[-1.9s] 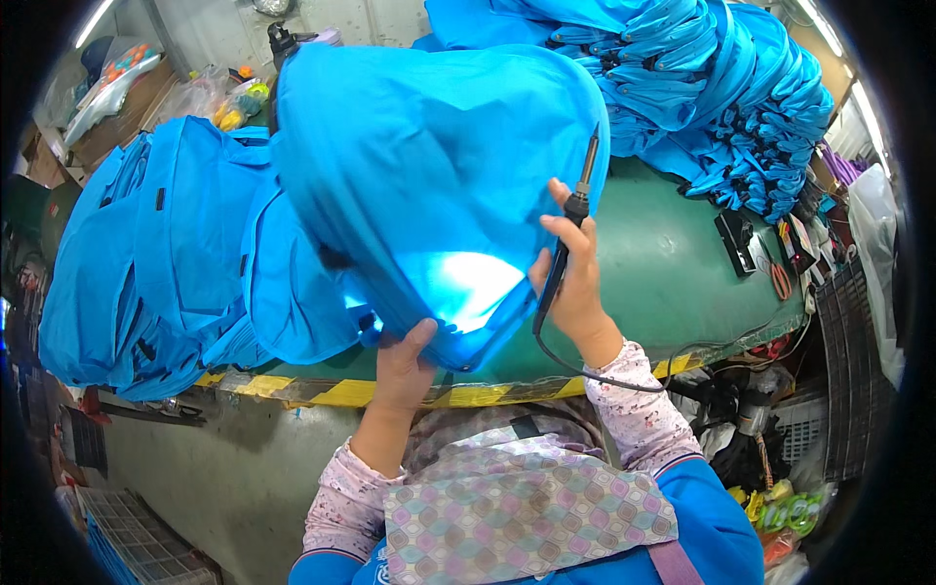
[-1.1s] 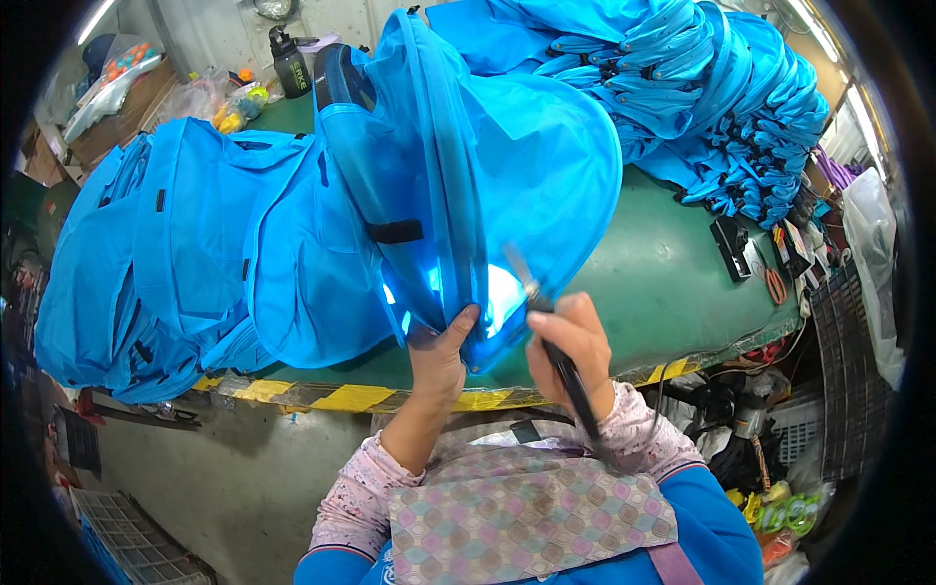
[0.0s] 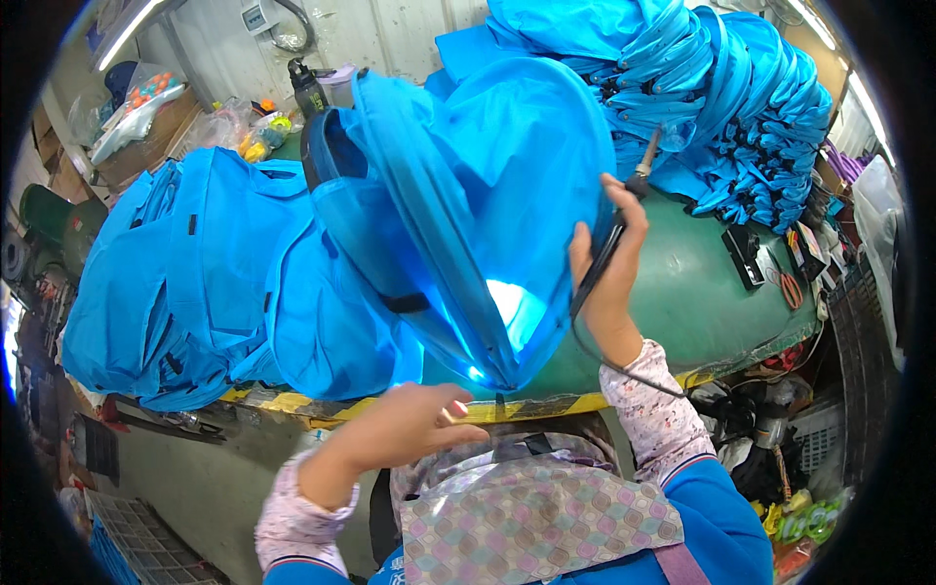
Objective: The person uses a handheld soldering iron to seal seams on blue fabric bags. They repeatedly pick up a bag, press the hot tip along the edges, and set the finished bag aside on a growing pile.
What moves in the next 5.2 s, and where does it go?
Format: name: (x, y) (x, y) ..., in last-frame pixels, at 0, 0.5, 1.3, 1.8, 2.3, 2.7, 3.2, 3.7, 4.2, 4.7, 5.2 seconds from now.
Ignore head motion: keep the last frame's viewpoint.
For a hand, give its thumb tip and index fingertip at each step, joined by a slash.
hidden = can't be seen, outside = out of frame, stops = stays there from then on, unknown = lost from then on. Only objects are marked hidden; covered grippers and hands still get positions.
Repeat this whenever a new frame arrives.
black soldering iron: (630, 200) (667, 222) (566, 203) (600, 218) (557, 392) (575, 369) (595, 260) (552, 395) (621, 335) (622, 141) (670, 215)
blue fabric canopy bag: (468, 219) (465, 236) (450, 243) (439, 208) (458, 210) (452, 211) (468, 213) (497, 210) (490, 204) (487, 124) outside
left hand: (474, 440)/(460, 407) (313, 146)/(289, 146) (401, 364)/(469, 319) (468, 322)/(462, 302) (493, 335)/(468, 302) (491, 333)/(460, 303) (488, 355)/(489, 338) (496, 333)/(478, 329) (490, 333)/(466, 332) (522, 304)/(497, 257) (600, 28)/outside
right hand: (582, 224)/(613, 190) (602, 254)/(645, 218) (513, 247)/(536, 212) (538, 255)/(574, 219) (546, 393)/(547, 382) (558, 374)/(566, 353) (543, 288)/(569, 263) (532, 399)/(541, 381) (605, 353)/(615, 323) (549, 192)/(608, 134) (628, 230)/(660, 211)

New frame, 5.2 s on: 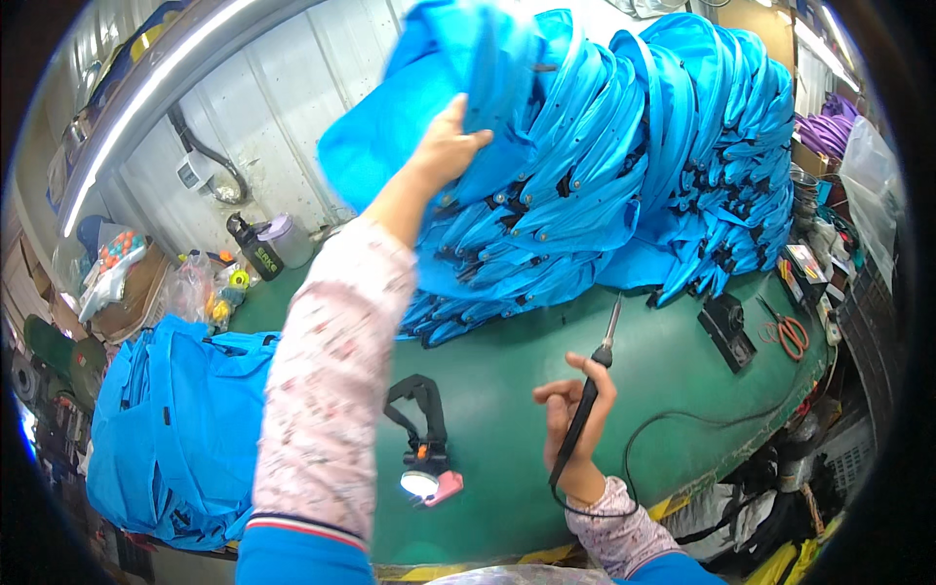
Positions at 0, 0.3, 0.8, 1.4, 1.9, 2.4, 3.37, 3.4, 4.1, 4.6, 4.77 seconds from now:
black soldering iron: (598, 366) (598, 363) (550, 398) (489, 449) (364, 446) (442, 460) (465, 568) (465, 567) (482, 445) (432, 480) (457, 509)
blue fabric canopy bag: (436, 95) (452, 120) (418, 168) (418, 168) (418, 168) (418, 168) hidden hidden hidden hidden hidden
blue fabric canopy bag: (227, 417) (227, 417) (246, 429) (188, 381) (263, 497) (285, 510) (332, 466) (332, 466) (320, 492) (325, 487) (339, 464)
left hand: (485, 132)/(465, 92) (517, 145)/(515, 114) (327, 462)/(306, 452) (113, 388)/(135, 375) (305, 459)/(259, 453) (410, 513)/(413, 491) (430, 508)/(427, 493) (431, 509)/(429, 494) (413, 523)/(396, 490) (424, 515)/(418, 491) (422, 508)/(405, 487)
right hand: (546, 400)/(585, 364) (553, 393)/(586, 361) (512, 442)/(539, 402) (462, 483)/(468, 457) (349, 475)/(338, 460) (403, 476)/(412, 468) (460, 560)/(449, 561) (460, 557)/(448, 559) (466, 458)/(459, 459) (414, 507)/(407, 501) (443, 522)/(433, 524)

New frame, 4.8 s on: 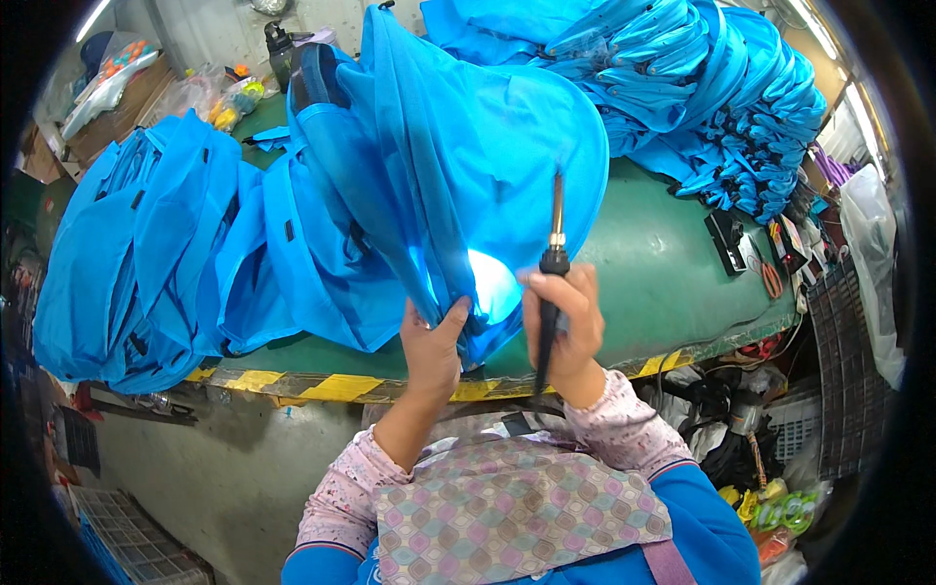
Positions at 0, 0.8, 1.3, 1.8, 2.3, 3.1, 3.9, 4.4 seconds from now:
black soldering iron: (553, 268) (591, 289) (612, 176) (757, 220) (579, 154) (570, 318) (549, 335) (561, 202)
blue fabric canopy bag: (446, 183) (451, 178) (420, 184) (420, 185) (435, 204) (430, 184) (426, 179) (415, 192)
left hand: (466, 300)/(445, 278) (464, 304)/(446, 281) (332, 233)/(300, 172) (240, 11)/outside (371, 99)/(382, 44) (456, 313)/(439, 285) (448, 306)/(432, 288) (436, 348)/(427, 324)
right hand: (516, 297)/(535, 275) (564, 305)/(582, 281) (545, 204)/(583, 175) (680, 218)/(745, 203) (514, 193)/(553, 161) (528, 338)/(549, 319) (528, 341)/(530, 319) (494, 232)/(533, 200)

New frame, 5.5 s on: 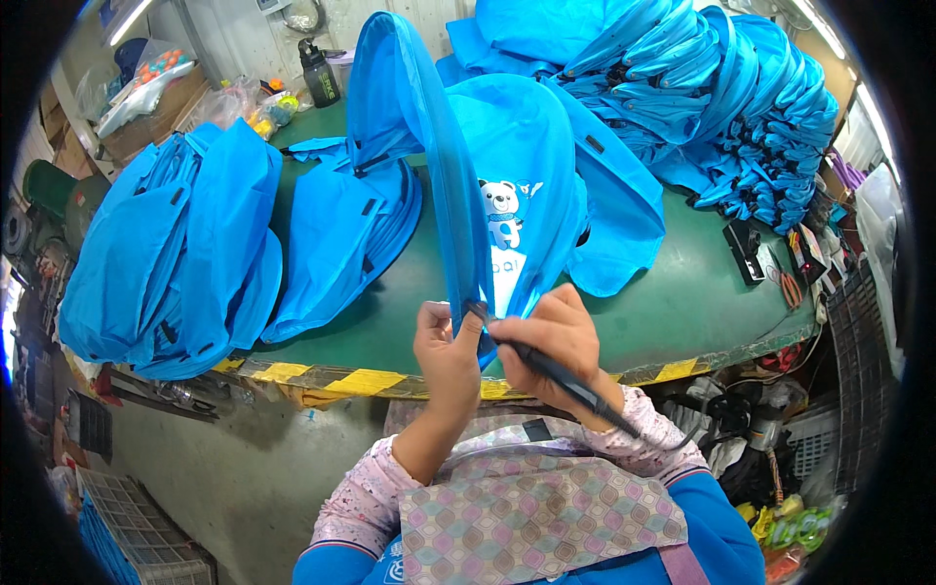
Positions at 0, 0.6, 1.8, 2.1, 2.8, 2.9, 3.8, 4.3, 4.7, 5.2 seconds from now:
black soldering iron: (529, 355) (596, 179) (660, 199) (618, 199) (523, 171) (470, 166) (598, 169) (573, 338) (545, 344) (526, 243)
blue fabric canopy bag: (490, 190) (478, 171) (530, 29) (530, 29) (530, 29) (530, 29) hidden hidden hidden hidden
blue fabric canopy bag: (336, 241) (336, 241) (336, 241) (341, 217) (331, 180) (369, 191) (434, 195) (431, 195) (431, 192) (445, 192)
left hand: (477, 310)/(458, 311) (508, 310)/(449, 255) (548, 28)/(534, 6) (383, 266)/(360, 235) (299, 163)/(291, 157) (361, 188)/(339, 179) (471, 308)/(476, 286) (497, 296)/(495, 281) (493, 301)/(493, 284) (465, 305)/(448, 280)
right hand: (497, 344)/(496, 326) (554, 184)/(594, 162) (635, 217)/(652, 199) (588, 230)/(608, 202) (454, 245)/(506, 177) (398, 255)/(452, 169) (540, 203)/(587, 166) (558, 351)/(560, 329) (529, 341)/(529, 327) (496, 276)/(498, 247)

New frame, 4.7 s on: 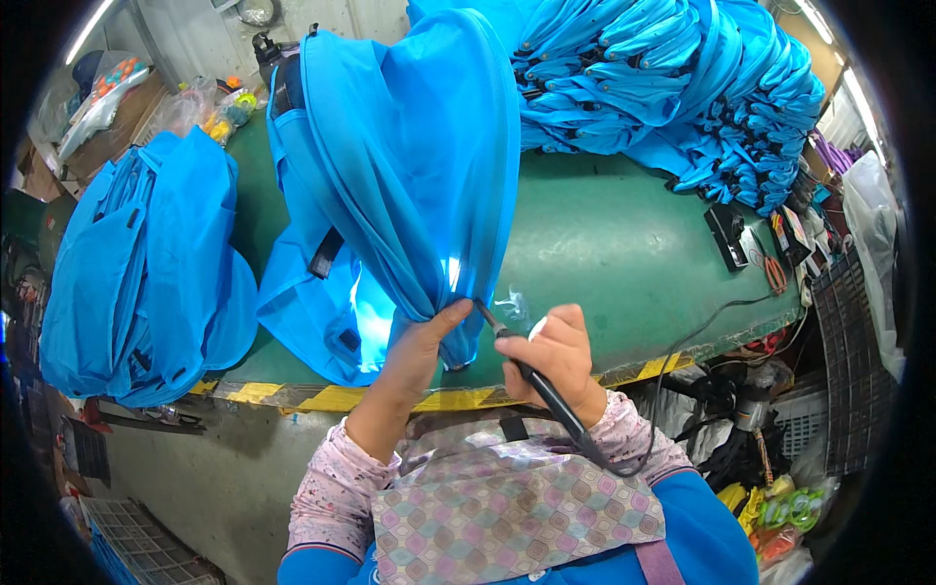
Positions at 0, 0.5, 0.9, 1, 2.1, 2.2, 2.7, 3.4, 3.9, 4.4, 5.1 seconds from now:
black soldering iron: (519, 358) (495, 247) (480, 262) (467, 266) (482, 365) (481, 365) (622, 200) (707, 214) (539, 189) (569, 155) (510, 384)
blue fabric canopy bag: (392, 190) (400, 192) (394, 197) (389, 200) (403, 191) (402, 190) (404, 204) (409, 198) (430, 240) (397, 201) (428, 195)
left hand: (464, 306)/(463, 286) (433, 314)/(415, 286) (409, 315)/(404, 289) (396, 310)/(392, 286) (441, 311)/(424, 290) (443, 314)/(426, 291) (432, 324)/(428, 300) (185, 116)/(203, 68) (263, 41)/outside (433, 319)/(420, 288) (454, 316)/(435, 285)
right hand: (502, 354)/(501, 343) (464, 283)/(464, 255) (445, 299)/(443, 277) (440, 305)/(425, 286) (465, 365)/(460, 351) (465, 364)/(460, 350) (567, 224)/(597, 196) (611, 229)/(681, 202) (471, 232)/(498, 194) (497, 199)/(541, 154) (494, 383)/(494, 370)

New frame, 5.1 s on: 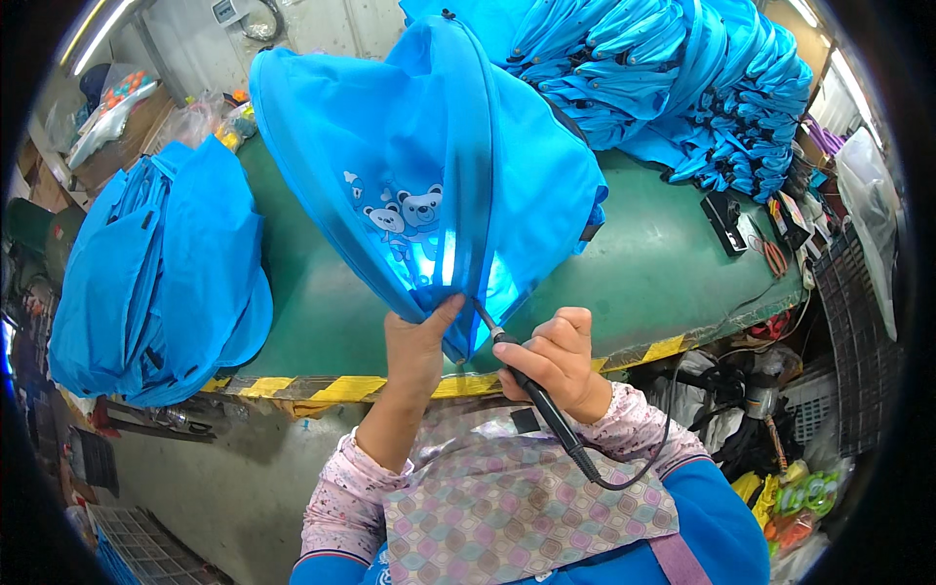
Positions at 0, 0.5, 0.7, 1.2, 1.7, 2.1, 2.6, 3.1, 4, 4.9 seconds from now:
black soldering iron: (515, 360) (527, 255) (542, 228) (514, 362) (594, 285) (594, 143) (625, 194) (633, 211) (581, 223) (599, 159)
blue fabric canopy bag: (431, 183) (422, 183) (442, 180) (476, 177) (471, 183) (470, 136) outside (558, 11) outside outside
blue fabric canopy bag: (216, 256) (216, 256) (216, 256) (216, 256) (216, 256) (216, 256) (216, 256) (216, 256) (202, 209) (387, 206)
left hand: (459, 302)/(441, 274) (448, 334)/(408, 307) (451, 329)/(455, 311) (463, 304)/(447, 304) (452, 303)/(429, 293) (482, 304)/(436, 247) outside (637, 39)/(639, 7) (235, 297)/(216, 298) (278, 356)/(238, 362)
right hand: (499, 361)/(499, 345) (487, 287)/(491, 266) (489, 256)/(515, 225) (494, 360)/(496, 343) (571, 298)/(581, 274) (530, 166)/(584, 132) (585, 213)/(617, 188) (603, 228)/(621, 208) (551, 255)/(564, 223) (544, 165)/(582, 131)

